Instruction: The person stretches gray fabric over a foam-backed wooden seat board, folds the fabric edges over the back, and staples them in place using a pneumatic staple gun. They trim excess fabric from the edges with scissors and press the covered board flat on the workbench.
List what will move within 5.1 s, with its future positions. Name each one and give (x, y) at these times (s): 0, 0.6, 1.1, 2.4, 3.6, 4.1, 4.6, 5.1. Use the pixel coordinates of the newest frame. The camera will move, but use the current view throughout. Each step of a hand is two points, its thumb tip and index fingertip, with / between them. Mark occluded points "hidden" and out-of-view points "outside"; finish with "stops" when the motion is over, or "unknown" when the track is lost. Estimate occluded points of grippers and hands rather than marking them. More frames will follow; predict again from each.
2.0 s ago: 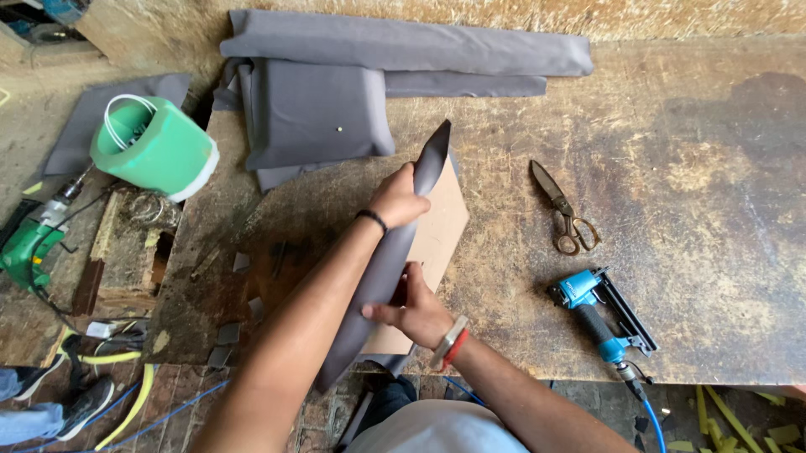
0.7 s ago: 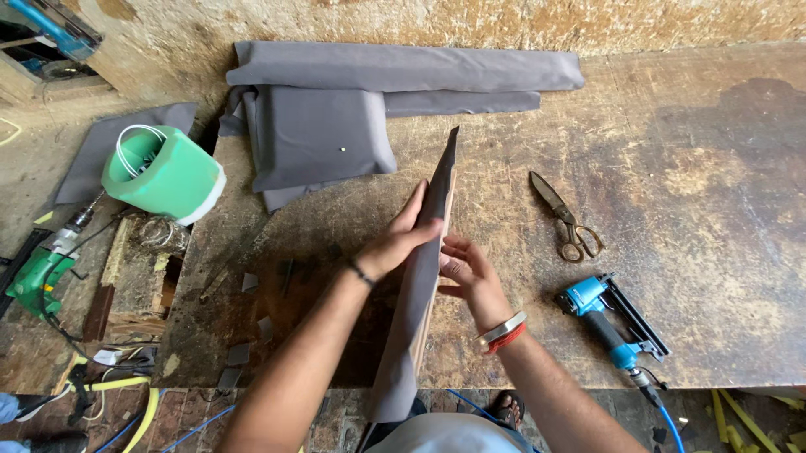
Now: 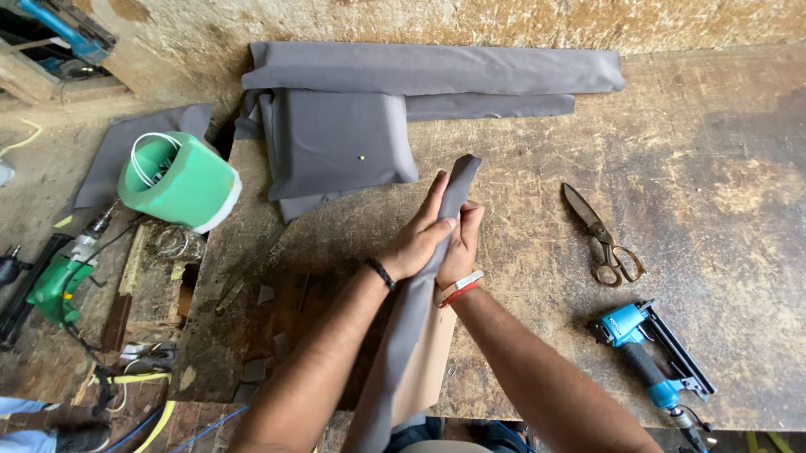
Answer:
gray fabric-covered seat board: (418, 315) (434, 331) (429, 336) (441, 330) (495, 304) (448, 283) (443, 288) (455, 282)
blue pneumatic staple gun: (647, 354) (647, 354) (647, 354) (559, 228) (588, 359) (588, 359) (566, 331) (501, 393)
left hand: (449, 215)/(440, 171) (451, 216)/(449, 188) (464, 235)/(446, 195) (468, 246)/(465, 181) (476, 301)/(480, 247) (432, 368)/(396, 299) (422, 364)/(388, 295) (429, 368)/(394, 291)
right hand: (454, 208)/(452, 202) (483, 190)/(463, 205) (480, 206)/(465, 224) (543, 251)/(551, 234) (465, 433)/(474, 338) (433, 406)/(448, 311) (554, 345)/(582, 302) (503, 416)/(503, 379)

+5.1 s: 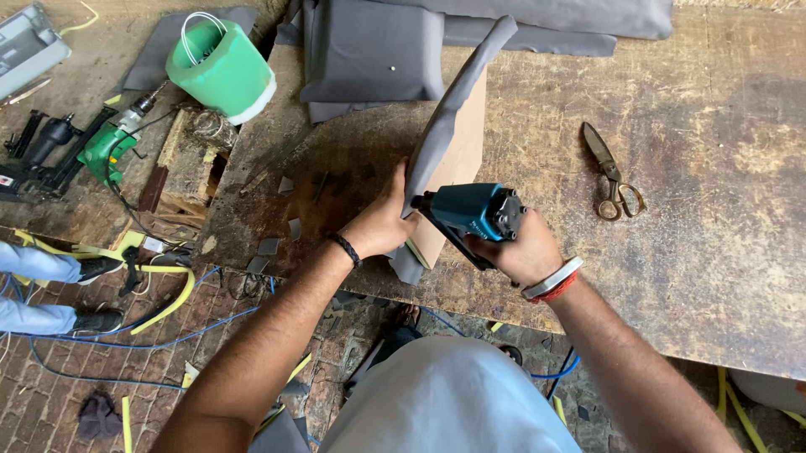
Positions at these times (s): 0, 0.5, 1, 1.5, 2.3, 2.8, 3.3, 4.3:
gray fabric-covered seat board: (451, 151) (456, 148) (507, 163) (431, 169) (435, 205) (425, 208) (432, 203) (459, 168)
blue pneumatic staple gun: (469, 216) (549, 231) (569, 257) (569, 257) (569, 257) (569, 257) (548, 215) (554, 234)
left hand: (419, 219)/(401, 154) (433, 222)/(413, 158) (489, 249)/(476, 183) (375, 141)/(394, 96) (465, 97)/(483, 102) (456, 132)/(455, 85) (461, 133)/(460, 80) (498, 98)/(493, 43)
right hand: (468, 242)/(474, 222) (531, 248)/(542, 221) (502, 216)/(469, 182) (521, 151)/(514, 157) (516, 85)/(500, 93) (474, 175)/(483, 186) (534, 219)/(542, 213) (528, 245)/(541, 213)

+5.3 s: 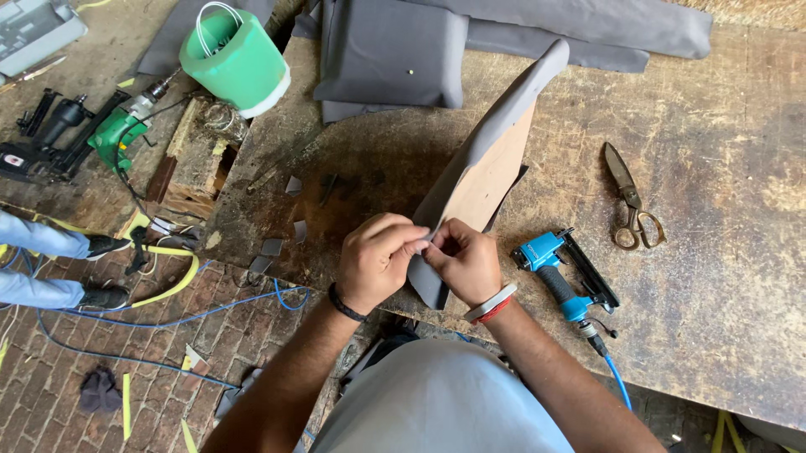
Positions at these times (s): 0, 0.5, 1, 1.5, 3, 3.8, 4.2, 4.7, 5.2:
gray fabric-covered seat board: (485, 170) (458, 167) (439, 152) (465, 175) (495, 181) (497, 190) (485, 192) stops
blue pneumatic staple gun: (567, 274) (567, 274) (567, 274) (567, 274) (550, 272) (569, 267) (548, 281) (587, 222) (603, 144)
left hand: (422, 237)/(421, 228) (364, 148)/(383, 143) (379, 176)/(385, 156) (420, 220)/(409, 176) (491, 226)/(485, 157) (518, 163)/(512, 111) (503, 164)/(508, 98) (496, 163)/(509, 99) (495, 167)/(508, 100)
right hand: (425, 247)/(437, 247) (404, 212)/(405, 241) (387, 205)/(393, 228) (479, 253)/(485, 247) (517, 265)/(545, 245) (550, 153)/(524, 154) (519, 255)/(541, 252) (564, 234)/(570, 217) (570, 168)/(576, 163)

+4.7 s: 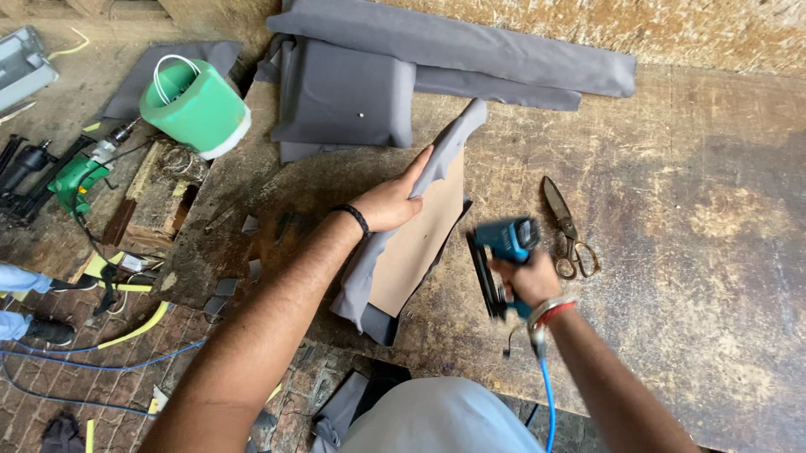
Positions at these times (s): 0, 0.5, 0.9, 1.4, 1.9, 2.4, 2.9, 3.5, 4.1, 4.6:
gray fabric-covered seat board: (412, 229) (412, 232) (409, 238) (403, 223) (404, 231) (411, 229) (411, 234) (428, 225) (363, 212) (401, 221)
blue pneumatic staple gun: (504, 258) (492, 190) (473, 211) (435, 261) (451, 228) (439, 270) (452, 274) (501, 311) stops
left hand: (419, 204)/(428, 145) (420, 208)/(427, 146) (423, 216)/(423, 148) (389, 245)/(380, 189) (393, 252)/(388, 188) (394, 298)/(379, 198) (387, 313)/(372, 218) (416, 313)/(391, 226) (269, 225)/(289, 213) (408, 194)/(415, 151)
right hand: (492, 268)/(500, 250) (482, 208)/(490, 203) (470, 234)/(477, 224) (429, 284)/(435, 270) (448, 252)/(456, 233) (436, 295)/(449, 281) (448, 296)/(464, 293) (463, 262)/(468, 219) (439, 152)/(456, 144) (439, 195)/(424, 213)

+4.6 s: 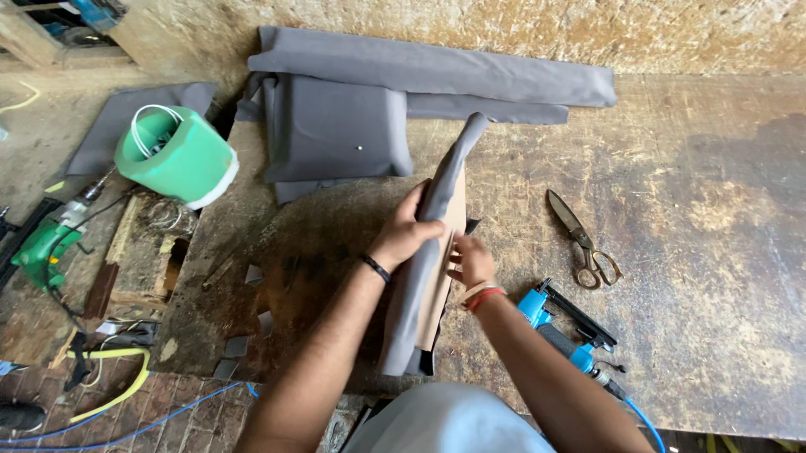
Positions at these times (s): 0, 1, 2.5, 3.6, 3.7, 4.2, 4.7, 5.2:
gray fabric-covered seat board: (432, 252) (446, 252) (437, 254) (442, 255) (441, 255) (447, 245) (442, 254) (453, 249)
blue pneumatic staple gun: (564, 327) (564, 327) (535, 256) (529, 205) (528, 210) (491, 288) (510, 244) (499, 289)
left hand: (443, 226)/(440, 180) (452, 206)/(440, 169) (452, 218)/(449, 156) (459, 225)/(461, 160) (461, 228)/(460, 161) (429, 252)/(427, 207) (437, 269)/(433, 203) (446, 305)/(431, 208)
right hand: (465, 220)/(449, 239) (464, 185)/(460, 204) (528, 273)/(536, 254) (520, 226)/(527, 209) (518, 236)/(525, 218) (484, 308)/(489, 294) (499, 264)/(506, 246) (488, 311)/(496, 291)

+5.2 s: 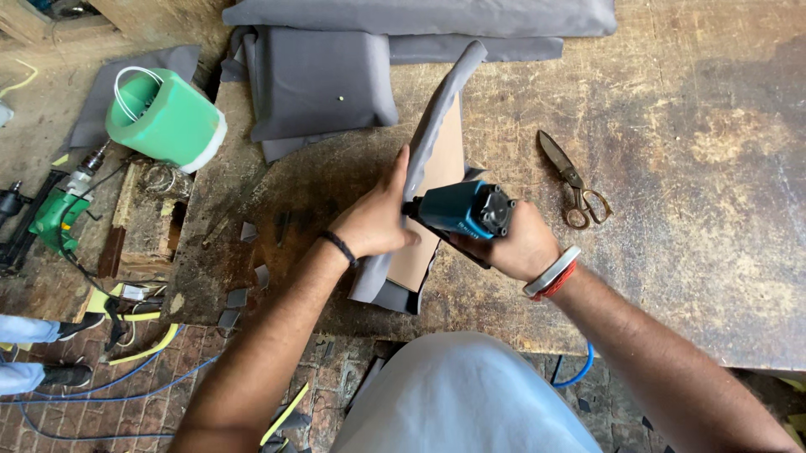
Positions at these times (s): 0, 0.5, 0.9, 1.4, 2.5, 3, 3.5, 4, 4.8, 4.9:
gray fabric-covered seat board: (423, 182) (422, 185) (415, 215) (430, 233) (441, 231) (444, 237) (437, 231) (436, 229) (441, 238) (441, 238)
blue pneumatic staple gun: (461, 214) (463, 233) (596, 266) (593, 276) stops
large brass-handled scissors: (573, 180) (573, 180) (573, 180) (576, 170) (400, 232) (398, 241) (363, 258) (346, 237) (427, 226) (428, 218)
left hand: (419, 240)/(398, 141) (392, 272)/(374, 187) (358, 275)/(343, 236) (395, 294)/(377, 278) (353, 224)/(354, 225) (358, 225)/(356, 226) (347, 223)/(338, 217) (342, 225)/(324, 217) (392, 184)/(391, 177) (427, 170)/(425, 169)
right hand: (455, 239)/(466, 221) (462, 262)/(476, 249) (573, 279)/(582, 245) (574, 205)/(587, 194) (423, 258)/(440, 243) (422, 271)/(446, 267) (382, 269)/(401, 296) (353, 262)/(376, 274) (430, 247)/(425, 271) (432, 238)/(425, 262)

